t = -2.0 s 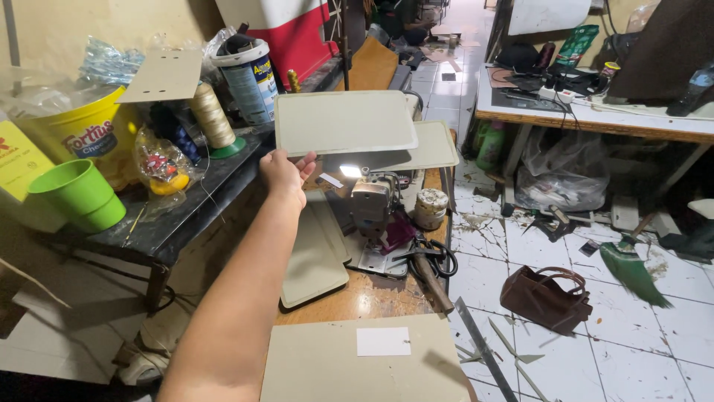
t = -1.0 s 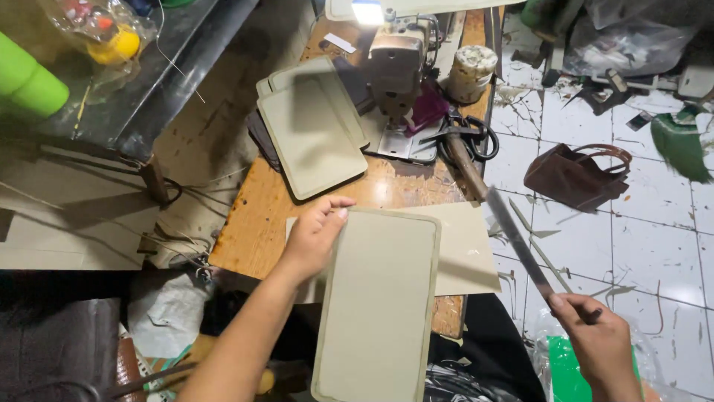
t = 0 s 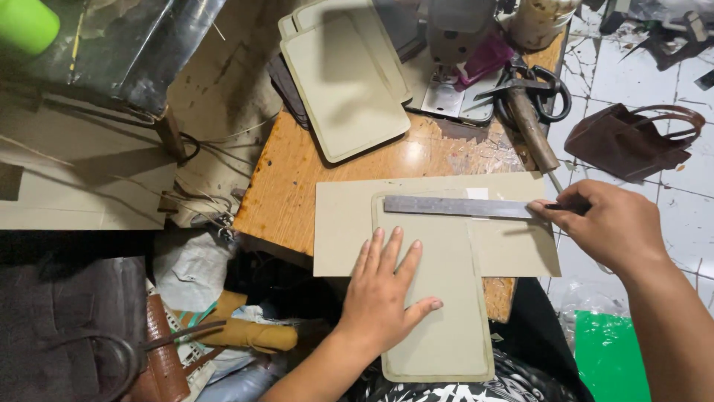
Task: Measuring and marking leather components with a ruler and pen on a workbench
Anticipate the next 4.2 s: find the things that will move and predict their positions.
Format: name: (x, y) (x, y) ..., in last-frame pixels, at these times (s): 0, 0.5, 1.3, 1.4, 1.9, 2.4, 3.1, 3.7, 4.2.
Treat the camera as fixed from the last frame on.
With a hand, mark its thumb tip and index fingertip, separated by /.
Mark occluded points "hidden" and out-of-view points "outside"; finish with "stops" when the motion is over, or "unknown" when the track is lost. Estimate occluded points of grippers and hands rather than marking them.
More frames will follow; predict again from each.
black pen: (567, 207) (544, 191) (539, 190) (539, 191) (535, 192) (540, 193) (500, 194) (466, 196) (465, 197)
left hand: (440, 303)/(418, 244) (441, 304)/(408, 235) stops
right hand: (533, 207)/(559, 215) (513, 199)/(546, 198) (510, 200)/(540, 197) (508, 199)/(542, 195) (509, 200)/(540, 198) (514, 197)/(548, 198) (457, 186)/(453, 191) (431, 197)/(434, 200) (430, 198)/(435, 201)

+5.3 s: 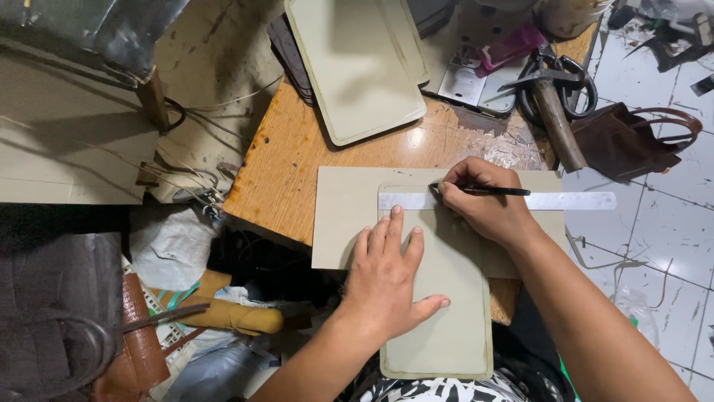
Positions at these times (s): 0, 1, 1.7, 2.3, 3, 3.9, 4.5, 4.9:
beige rounded leather panel: (434, 279) (434, 279) (424, 260) (425, 263) (393, 260) (446, 315) (447, 307) (447, 307)
steel ruler: (496, 201) (496, 197) (563, 183) (589, 201) (573, 182) (495, 217) (499, 213) (497, 209)
black pen: (482, 190) (601, 209) (699, 271) (699, 304) (698, 293) (647, 222) (631, 210) (623, 195)
left hand: (446, 302)/(416, 231) (447, 302)/(418, 230) (450, 251)/(435, 181) (434, 219)/(417, 163) (394, 359)/(398, 353) (411, 377)/(414, 330) (450, 322)/(427, 257) (451, 322)/(418, 250)
right hand: (441, 185)/(448, 192) (576, 199)/(596, 188) (660, 246)/(649, 253) (654, 277)/(643, 286) (638, 260)/(635, 271) (583, 226)/(621, 243) (575, 222)/(597, 232) (569, 212)/(608, 220)

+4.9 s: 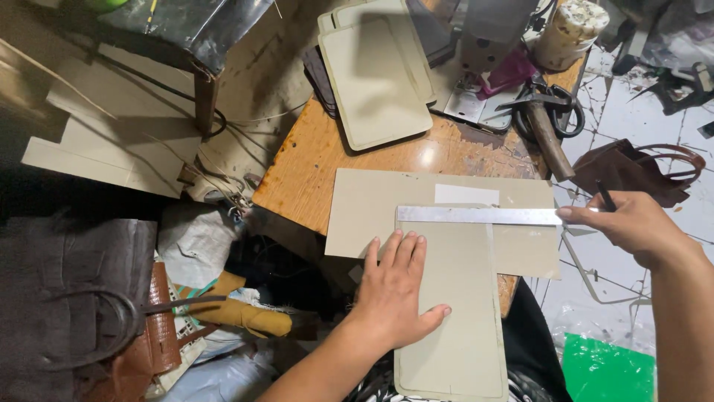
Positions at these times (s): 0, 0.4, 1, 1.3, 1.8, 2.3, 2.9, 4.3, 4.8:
black pen: (606, 197) (603, 198) (600, 200) (598, 201) (597, 201) (597, 199) (595, 200) (646, 198) (525, 212)
right hand: (559, 213)/(594, 220) (557, 213)/(589, 222) (556, 213)/(603, 225) (555, 214)/(599, 224) (556, 214)/(595, 224) (554, 214)/(595, 224) (554, 214)/(593, 226) (604, 186)/(606, 200) (481, 208)/(478, 202)

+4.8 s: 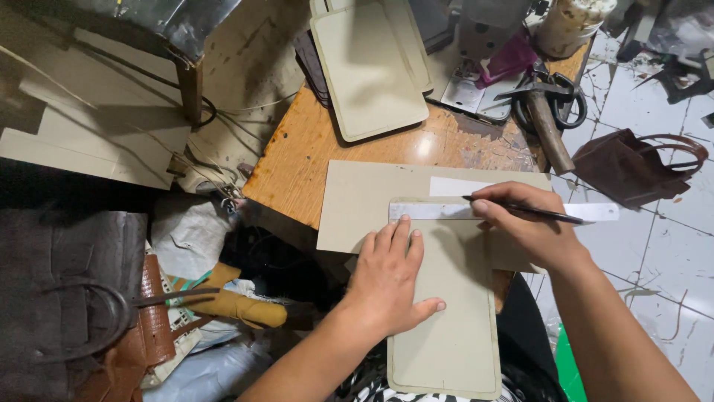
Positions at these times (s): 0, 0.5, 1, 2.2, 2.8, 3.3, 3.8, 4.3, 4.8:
beige rounded leather panel: (443, 296) (443, 296) (443, 296) (443, 296) (443, 296) (433, 278) (388, 66) stops
steel ruler: (502, 211) (502, 211) (502, 211) (502, 211) (479, 208) (519, 187) (575, 210) (485, 235) (501, 239)
black pen: (524, 209) (487, 205) (486, 204) (490, 201) (553, 220) (608, 234) (665, 272) (573, 256) hidden
left hand: (443, 305)/(417, 233) (442, 305)/(416, 234) (443, 305)/(415, 233) (443, 305)/(417, 234) (433, 299)/(420, 251) (386, 316)/(389, 307) (352, 130)/(325, 115) (371, 145)/(343, 112) (361, 144)/(340, 117)
right hand: (479, 205)/(475, 198) (450, 206)/(450, 206) (449, 205)/(449, 207) (449, 200)/(453, 206) (542, 222)/(562, 206) (578, 219)/(583, 229) (631, 251)/(621, 257) (554, 249)/(562, 236) (616, 161)/(613, 151)

